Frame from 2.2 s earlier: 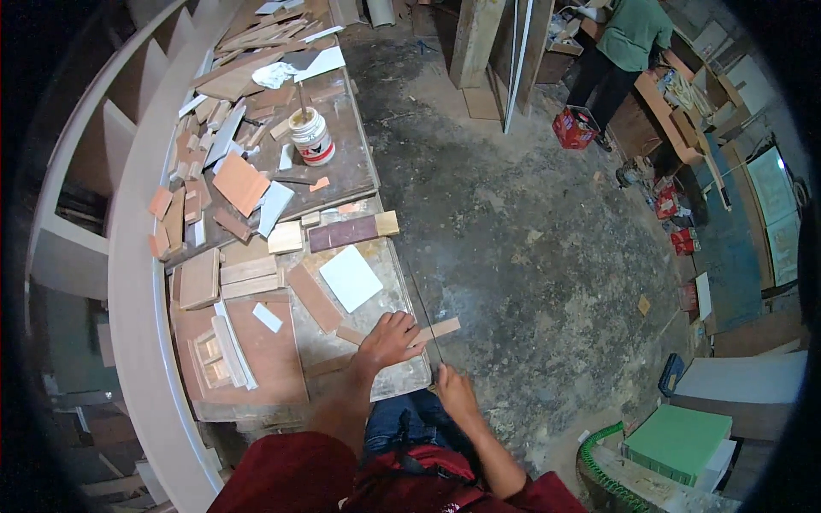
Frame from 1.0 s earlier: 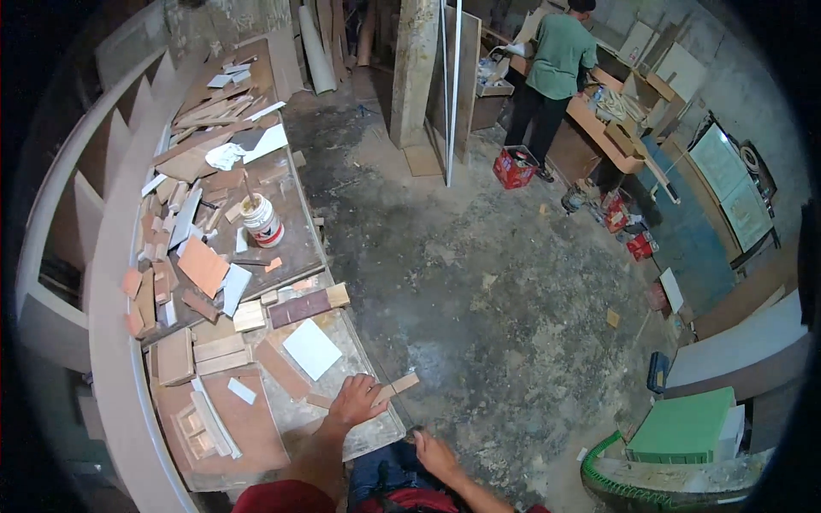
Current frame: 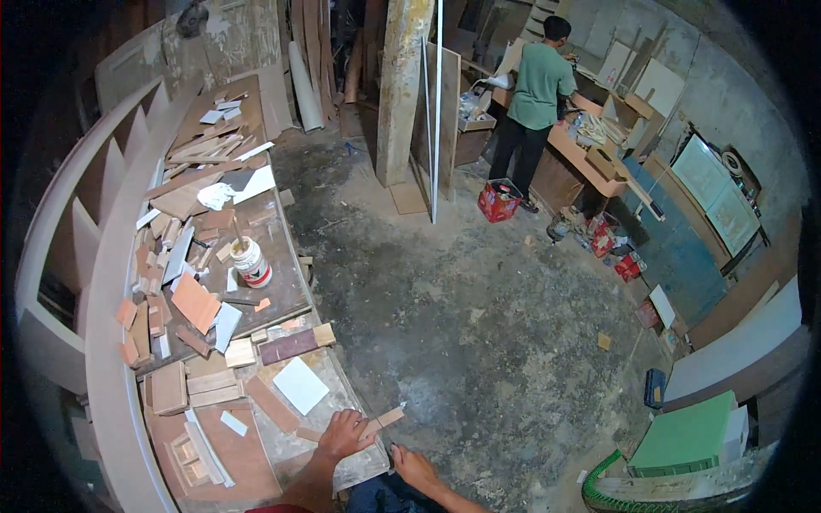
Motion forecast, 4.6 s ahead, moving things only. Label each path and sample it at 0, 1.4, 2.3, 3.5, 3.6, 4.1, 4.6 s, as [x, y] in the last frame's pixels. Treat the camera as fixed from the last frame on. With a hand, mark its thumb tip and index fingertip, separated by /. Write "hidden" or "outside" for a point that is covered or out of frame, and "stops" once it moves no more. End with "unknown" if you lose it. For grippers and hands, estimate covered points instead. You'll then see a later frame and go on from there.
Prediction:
thin-bladed hand saw: [378, 423] [385, 417] [388, 432] [385, 431] [381, 421] [391, 441] [389, 423]
left hand: [373, 437]/[366, 422] [379, 436]/[382, 422] [377, 438]/[377, 426] [377, 437]/[376, 410] stops

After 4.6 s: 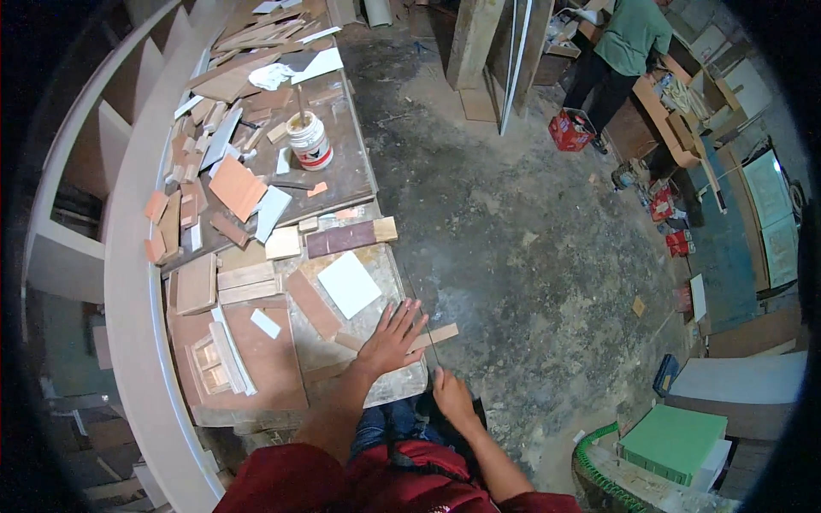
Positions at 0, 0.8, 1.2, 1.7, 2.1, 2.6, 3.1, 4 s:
thin-bladed hand saw: [430, 337] [424, 325] [426, 332] [435, 360] [436, 355] [426, 321] [434, 348] [425, 326]
left hand: [420, 352]/[422, 315] [418, 352]/[424, 317] [420, 352]/[423, 315] [418, 354]/[423, 316] [421, 350]/[427, 314] [417, 341]/[412, 311] [421, 357]/[409, 343] [418, 357]/[413, 342]

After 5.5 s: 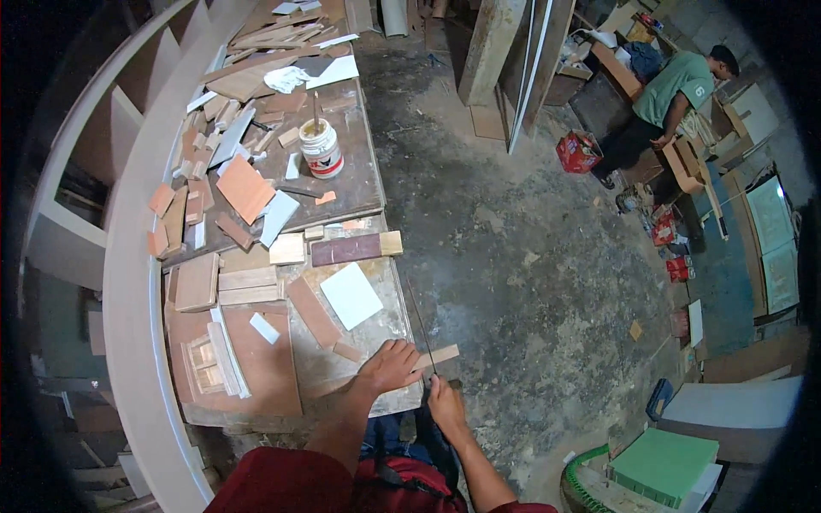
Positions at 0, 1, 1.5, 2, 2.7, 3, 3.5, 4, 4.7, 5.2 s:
thin-bladed hand saw: [427, 346] [430, 343] [429, 346] [440, 377] [437, 377] [434, 365] [438, 373] [429, 341] [429, 343] [435, 368]
right hand: [434, 382]/[437, 387] [439, 382]/[441, 386] [439, 385]/[439, 390] [446, 407]/[447, 412] [443, 405]/[443, 411] [442, 395]/[444, 402] [444, 405]/[446, 410] [440, 387]/[441, 391] [438, 388]/[439, 389] [440, 401]/[442, 402]

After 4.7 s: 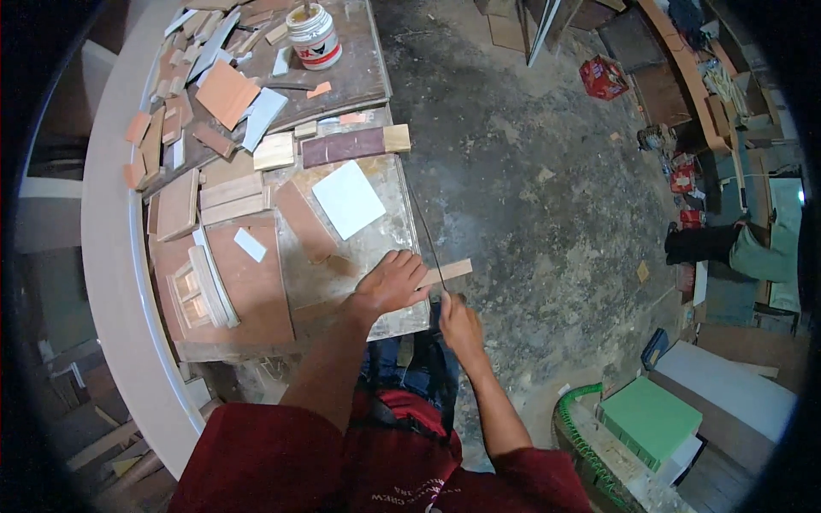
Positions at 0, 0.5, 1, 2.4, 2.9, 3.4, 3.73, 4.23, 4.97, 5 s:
thin-bladed hand saw: [435, 256] [440, 286] [445, 285] [438, 302] [450, 334] [446, 321] [441, 310] [443, 303] [442, 295] [440, 290]
right hand: [443, 310]/[444, 310] [445, 324]/[446, 325] [449, 324]/[449, 330] [446, 333]/[445, 341] [461, 378]/[463, 384] [458, 362]/[459, 367] [453, 343]/[452, 348] [453, 346]/[452, 350] [448, 343]/[451, 345] [446, 339]/[448, 342]

